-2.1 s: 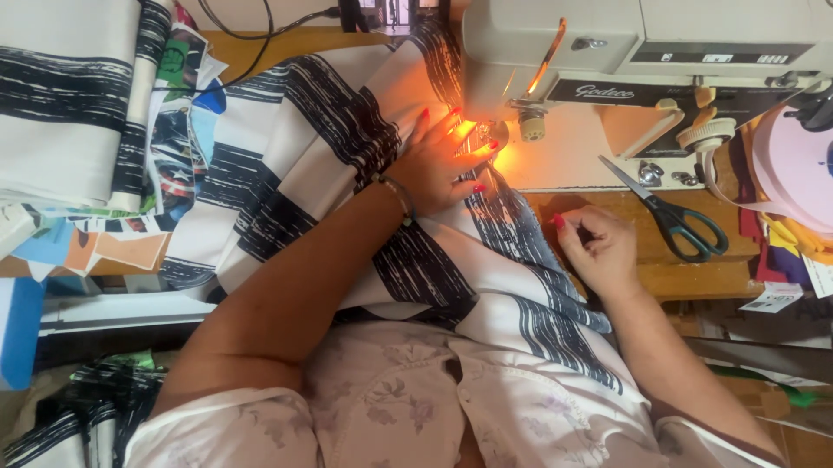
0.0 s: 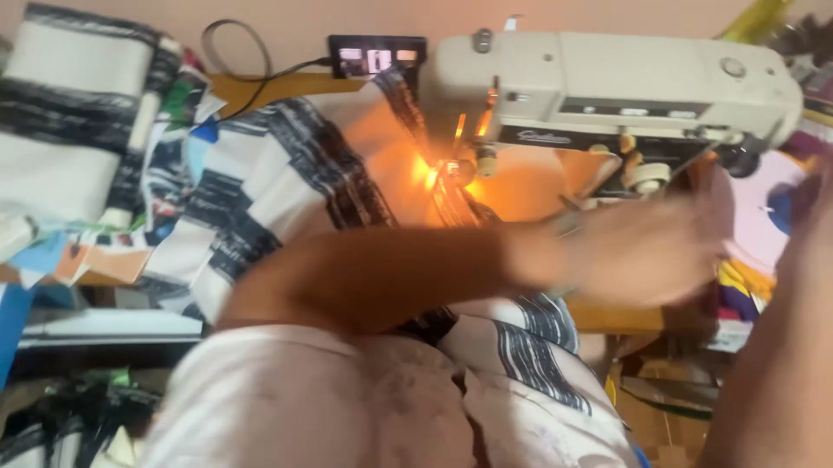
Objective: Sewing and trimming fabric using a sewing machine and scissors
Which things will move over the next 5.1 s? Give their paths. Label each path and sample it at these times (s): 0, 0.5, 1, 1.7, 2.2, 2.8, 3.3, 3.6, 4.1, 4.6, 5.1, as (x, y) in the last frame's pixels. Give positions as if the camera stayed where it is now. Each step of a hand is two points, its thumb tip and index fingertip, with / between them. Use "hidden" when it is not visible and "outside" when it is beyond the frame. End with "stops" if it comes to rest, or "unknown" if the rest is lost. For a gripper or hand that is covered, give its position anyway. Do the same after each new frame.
black and white striped fabric: (358, 208) (380, 226) (377, 229) (367, 262) (392, 284) (402, 268) (371, 257) (366, 264) stops
black-handled scissors: (617, 251) (617, 251) (617, 251) (617, 251) (617, 251) (616, 250) (623, 253) (624, 259) (489, 277) (399, 250) (402, 250)
left hand: (682, 250)/(679, 259) (336, 113)/(304, 96) (311, 116)/(290, 95) (319, 276)/(324, 278) (390, 255)/(383, 230) (413, 189)/(414, 157) (323, 216)/(331, 184) (319, 252)/(325, 230) (327, 249)/(315, 228) (357, 205)/(343, 195) (360, 188)/(364, 185)
right hand: (802, 164)/(782, 164) (546, 266)/(543, 261) (520, 265)/(524, 261) (514, 268)/(517, 270) (513, 266)/(517, 273) (644, 282)/(629, 258) (656, 287)/(649, 252) (660, 298)/(650, 258) (512, 307)/(496, 269) (413, 269)/(400, 248) (424, 268)/(409, 247)

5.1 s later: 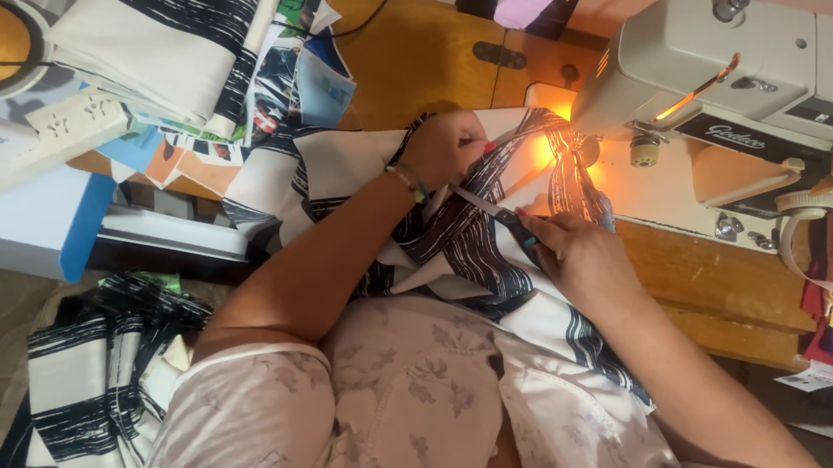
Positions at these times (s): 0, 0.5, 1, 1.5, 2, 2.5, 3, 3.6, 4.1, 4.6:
black-handled scissors: (512, 224) (553, 214) (550, 204) (545, 196) (541, 199) (542, 204) (538, 198) (540, 214) (603, 247) (586, 231)
left hand: (485, 147)/(486, 144) (484, 145)/(483, 148) (486, 144)/(481, 151) (485, 143)/(479, 153) (487, 143)/(482, 139) (484, 144)/(476, 153) (484, 144)/(476, 153) (488, 142)/(474, 152) (542, 171)/(519, 176) (542, 167)/(520, 170)
right hand: (538, 249)/(526, 223) (579, 243)/(570, 207) (585, 231)/(566, 201) (577, 217)/(563, 191) (570, 224)/(561, 200) (578, 227)/(563, 197) (575, 219)/(558, 191) (575, 238)/(565, 208) (648, 283)/(636, 248) (620, 265)/(610, 230)

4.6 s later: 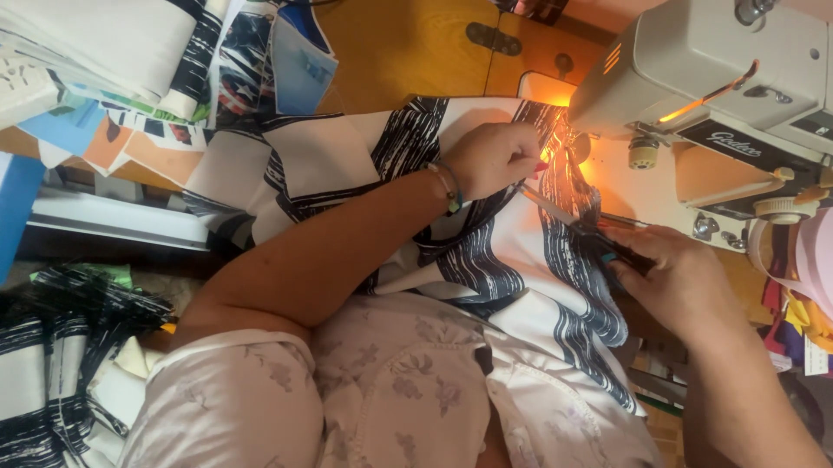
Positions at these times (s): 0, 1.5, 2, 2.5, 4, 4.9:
black and white striped fabric: (456, 231) (455, 204) (455, 204) (429, 213) (429, 220) (369, 106)
black-handled scissors: (588, 234) hidden hidden (754, 242) (758, 260) (758, 260)
left hand: (541, 163)/(519, 165) (206, 281)/(206, 283) (188, 217)/(177, 222) (256, 264)/(234, 232) (200, 128)/(171, 154) (541, 216)/(548, 152)

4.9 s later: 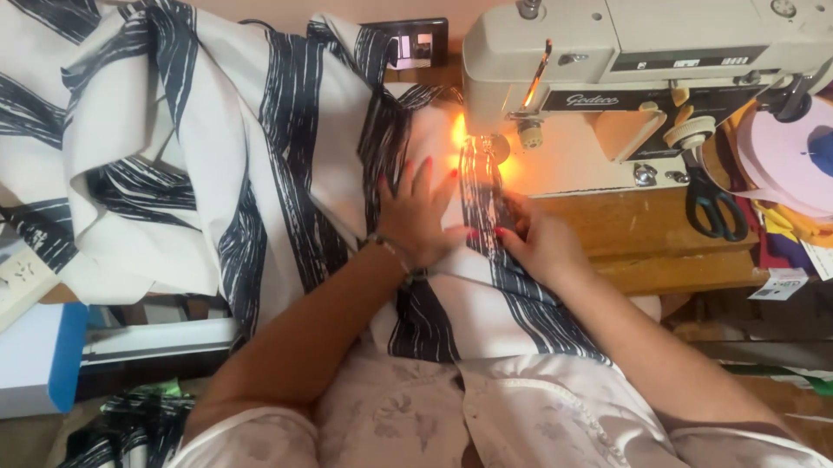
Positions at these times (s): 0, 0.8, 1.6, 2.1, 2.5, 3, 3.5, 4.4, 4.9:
black and white striped fabric: (312, 189) (330, 194) (312, 209) (320, 220) stops
left hand: (468, 227)/(453, 174) outside/(200, 11) (492, 203)/(489, 193) (494, 237)/(486, 180) (488, 198)/(479, 190) (485, 202)/(485, 175) (483, 200)/(483, 177) (481, 207)/(481, 182) (482, 218)/(483, 185)
right hand: (499, 235)/(506, 195) (514, 240)/(506, 207) (522, 187)/(516, 197) (493, 203)/(508, 189) (501, 210)/(506, 196) (489, 211)/(505, 190) (494, 203)/(506, 192) (497, 210)/(497, 194) (488, 225)/(488, 202)

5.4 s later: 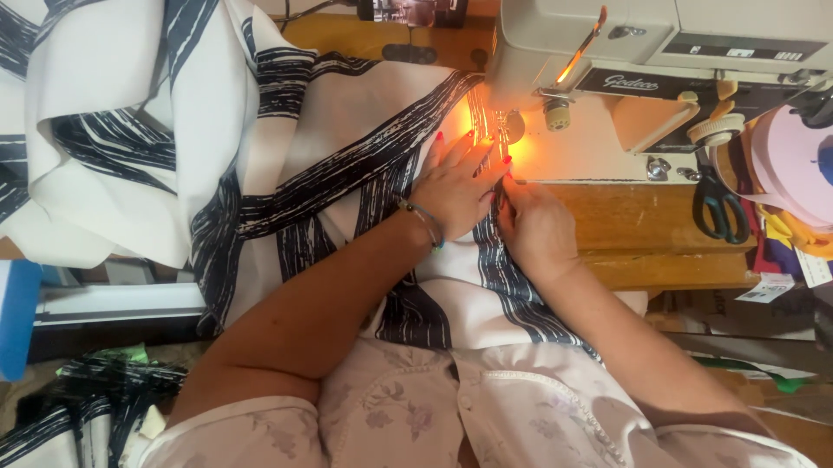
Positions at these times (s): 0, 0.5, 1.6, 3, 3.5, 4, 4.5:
left hand: (493, 198)/(505, 170) (494, 194)/(505, 167) (496, 163)/(506, 140) (491, 195)/(507, 167) (492, 197)/(506, 172) (512, 205)/(504, 211) (504, 193)/(507, 159)
right hand: (503, 205)/(505, 180) (505, 203)/(506, 175) (505, 173)/(504, 157) (522, 178)/(521, 176) (526, 185)/(521, 194) (519, 192)/(520, 191) (514, 197)/(518, 188)

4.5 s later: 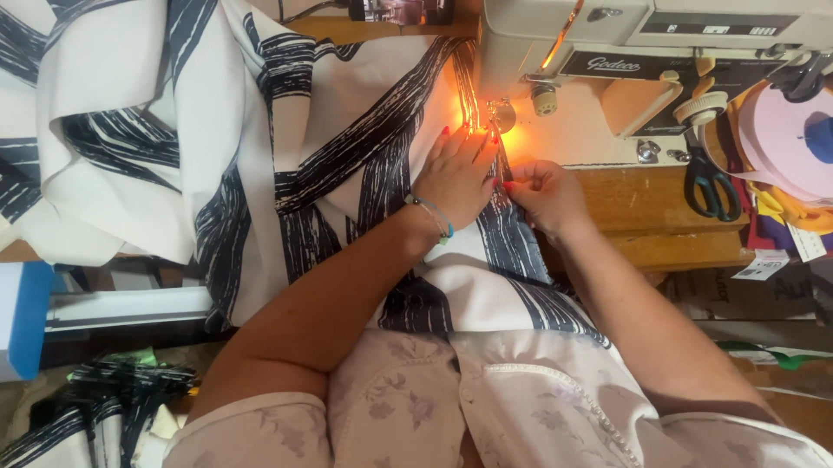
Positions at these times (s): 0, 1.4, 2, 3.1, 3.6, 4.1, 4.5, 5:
black and white striped fabric: (312, 175) (317, 172) (318, 165) stops
left hand: (494, 181)/(496, 148) (488, 186)/(498, 153) (489, 165)/(496, 137) (493, 160)/(501, 146) (491, 163)/(499, 142) (491, 164)/(498, 142) (493, 167)/(495, 141) (483, 189)/(496, 155)

